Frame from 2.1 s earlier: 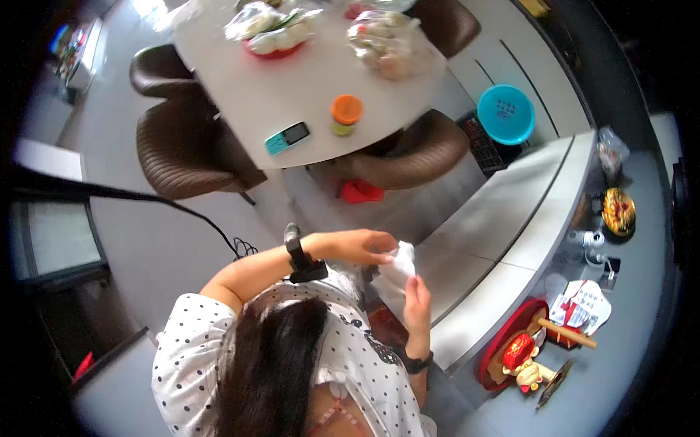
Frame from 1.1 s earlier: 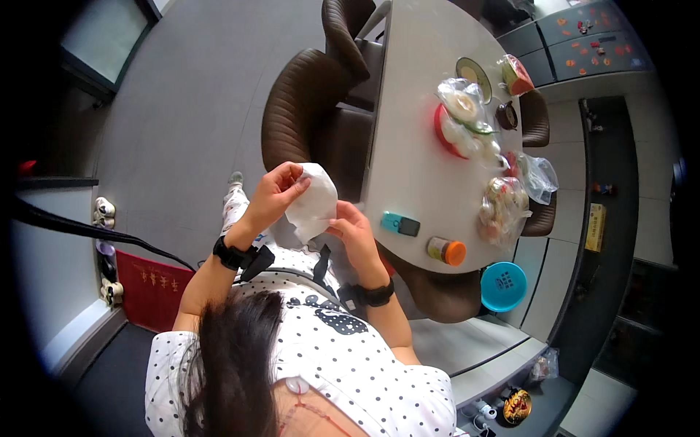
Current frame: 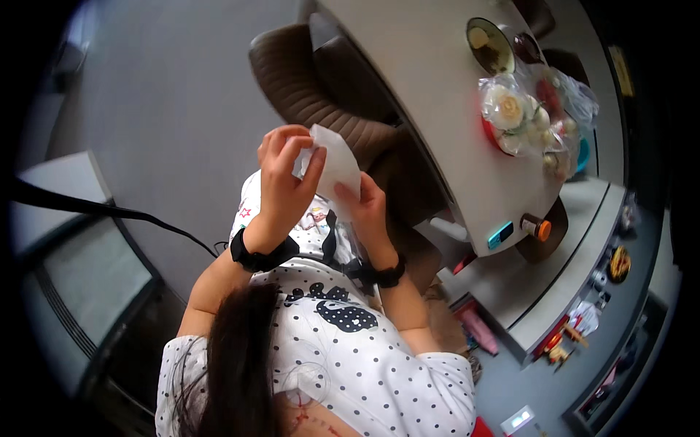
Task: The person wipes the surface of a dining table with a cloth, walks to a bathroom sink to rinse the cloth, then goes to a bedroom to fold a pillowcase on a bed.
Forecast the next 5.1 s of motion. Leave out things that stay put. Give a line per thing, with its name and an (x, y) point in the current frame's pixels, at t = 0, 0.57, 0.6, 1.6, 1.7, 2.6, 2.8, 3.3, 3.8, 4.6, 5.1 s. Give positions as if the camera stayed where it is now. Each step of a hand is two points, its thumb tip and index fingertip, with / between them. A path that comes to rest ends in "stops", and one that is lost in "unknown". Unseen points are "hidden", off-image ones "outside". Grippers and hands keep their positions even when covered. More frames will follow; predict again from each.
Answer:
white cleaning wipe: (335, 167) (386, 20) (389, 21) (421, 34) (404, 15) outside outside outside outside outside outside
left hand: (321, 147)/(312, 144) (401, 34)/(409, 26) (402, 33)/(411, 26) outside outside outside outside outside stops
right hand: (337, 184)/(337, 173) (402, 54)/(391, 51) (396, 50)/(391, 56) (425, 28)/(447, 35) (408, 11)/(434, 18) outside outside outside outside outside outside

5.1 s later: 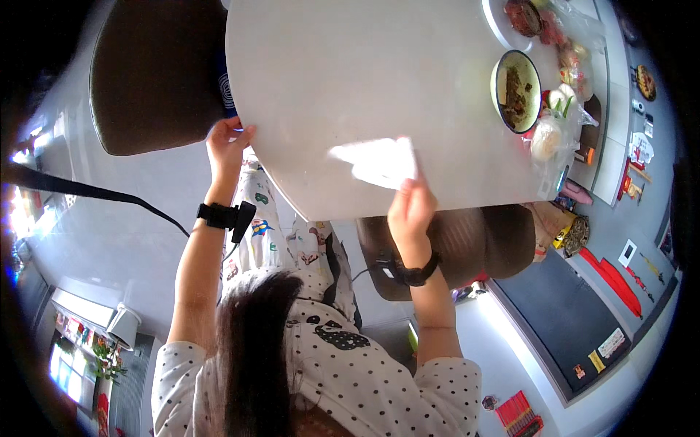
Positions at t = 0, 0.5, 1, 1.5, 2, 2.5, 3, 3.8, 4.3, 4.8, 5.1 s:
white cleaning wipe: (381, 162) (431, 190) (461, 238) (472, 201) (487, 150) (419, 125) (430, 36) outside outside outside outside
left hand: (251, 123)/(245, 118) (356, 191)/(362, 174) (432, 237)/(434, 225) (434, 265)/(438, 256) (252, 136)/(229, 126) (251, 131)/(239, 137) (242, 140)/(226, 144) (220, 125)/(218, 132) (222, 140)/(218, 147) (190, 64)/(192, 61) outside
right hand: (411, 175)/(411, 149) (482, 224)/(466, 180) (492, 267)/(478, 224) (459, 185)/(483, 173) (483, 136)/(504, 139) (414, 134)/(423, 109) (411, 34)/(433, 16) outside outside (214, 19)/outside outside

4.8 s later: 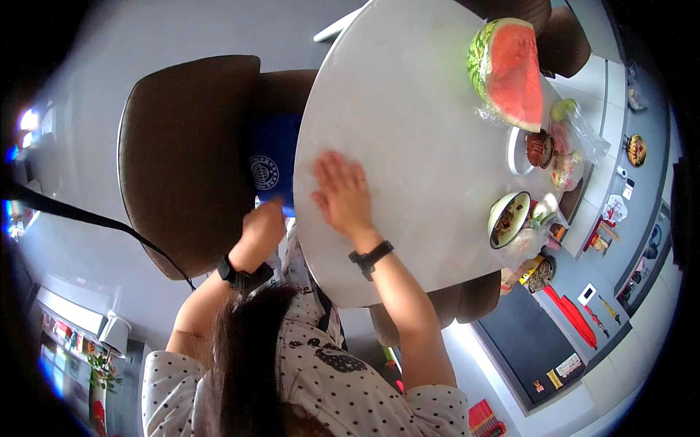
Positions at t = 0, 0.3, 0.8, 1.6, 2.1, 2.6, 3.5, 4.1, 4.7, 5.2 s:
white cleaning wipe: (341, 175) (391, 103) (409, 63) (400, 213) (345, 135) (362, 276) (382, 277) (383, 318) (400, 356) (399, 360)
left hand: (284, 211)/(282, 202) (356, 124)/(361, 102) (440, 104)/(450, 72) (401, 231)/(422, 221) (345, 152)/(363, 131) (365, 288)/(370, 269) (378, 281)/(380, 267) (383, 324)/(388, 313) (397, 347)/(408, 346) (395, 344)/(402, 343)
right hand: (316, 189)/(320, 156) (371, 122)/(389, 95) (447, 186)/(447, 179) (423, 279)/(421, 274) (387, 320)/(384, 317) (370, 346)/(369, 343) (385, 337)/(385, 333) (397, 324)/(395, 319) (414, 356)/(418, 360) (410, 365)/(415, 367)

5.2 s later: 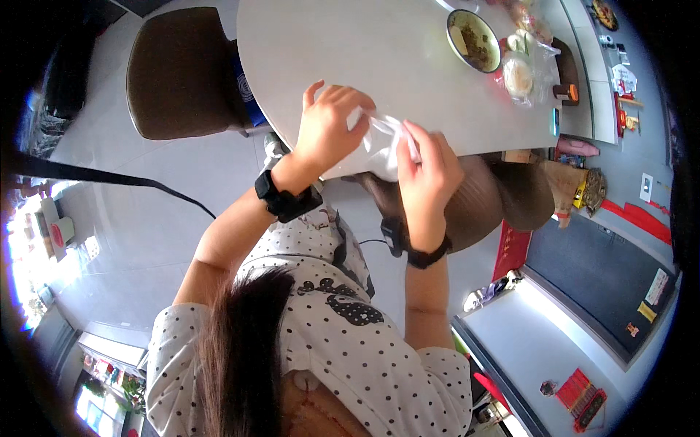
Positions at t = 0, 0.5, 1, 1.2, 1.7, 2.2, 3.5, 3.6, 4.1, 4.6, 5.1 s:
white cleaning wipe: (384, 142) (383, 158) (375, 143) (378, 138) (417, 133) (414, 133) (398, 93) (388, 91) (308, 77) (256, 111) (284, 121)
left hand: (364, 114)/(370, 103) (378, 145)/(386, 120) (362, 129)/(365, 113) (358, 117)/(361, 107) (383, 88)/(385, 83) (384, 117)/(387, 118) (244, 78)/(227, 83) (243, 79)/(228, 83) (225, 93)/(226, 93) (207, 171)/(220, 163) (226, 169)/(242, 162)
right hand: (404, 136)/(409, 124) (397, 139)/(402, 133) (391, 136)/(397, 128) (404, 129)/(410, 123) (465, 130)/(463, 124) (421, 169)/(422, 163) (383, 88)/(405, 68) (374, 87)/(393, 66) (292, 79)/(307, 53) (251, 127)/(236, 102) (300, 148)/(274, 138)

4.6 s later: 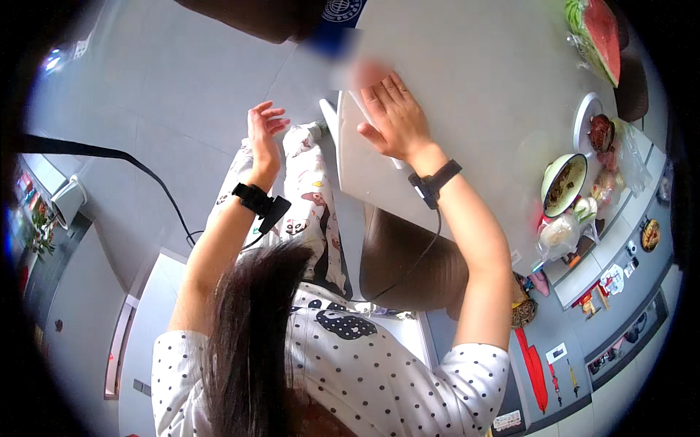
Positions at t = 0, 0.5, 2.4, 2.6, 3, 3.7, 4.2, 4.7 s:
white cleaning wipe: (377, 109) (392, 142) (399, 168) (403, 171) (393, 171) (369, 194) (407, 190) (401, 192)
left hand: (252, 107)/(271, 100) (276, 117)/(297, 115) (371, 152)/(391, 162) (370, 147)/(389, 162) (371, 146)/(386, 160) (353, 172)/(371, 191) (333, 158)/(347, 165) (307, 157)/(319, 160)
right hand: (358, 123)/(363, 72) (388, 188)/(368, 148) (396, 163)/(439, 163) (388, 164)/(428, 160) (363, 168)/(395, 155) (358, 197)/(363, 190) (408, 192)/(409, 192) (395, 198)/(405, 186)

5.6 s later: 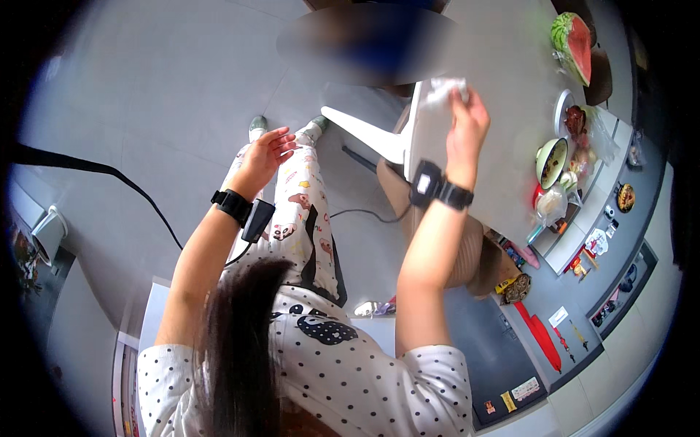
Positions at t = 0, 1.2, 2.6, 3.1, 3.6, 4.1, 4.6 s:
white cleaning wipe: (446, 92) hidden (420, 122) (431, 191) (408, 149) (361, 156) (395, 199)
left hand: (278, 128)/(289, 128) (255, 147)/(263, 147) (305, 135)/(315, 138) (360, 128)/(365, 131) (368, 136)/(370, 136) (339, 127)/(346, 127) (403, 109)/(406, 108)
right hand: (450, 88)/(454, 78) (365, 112)/(368, 112) (413, 129)/(422, 117) (426, 195)/(429, 191) (401, 158)/(412, 147) (365, 159)/(373, 151) (398, 191)/(398, 183)

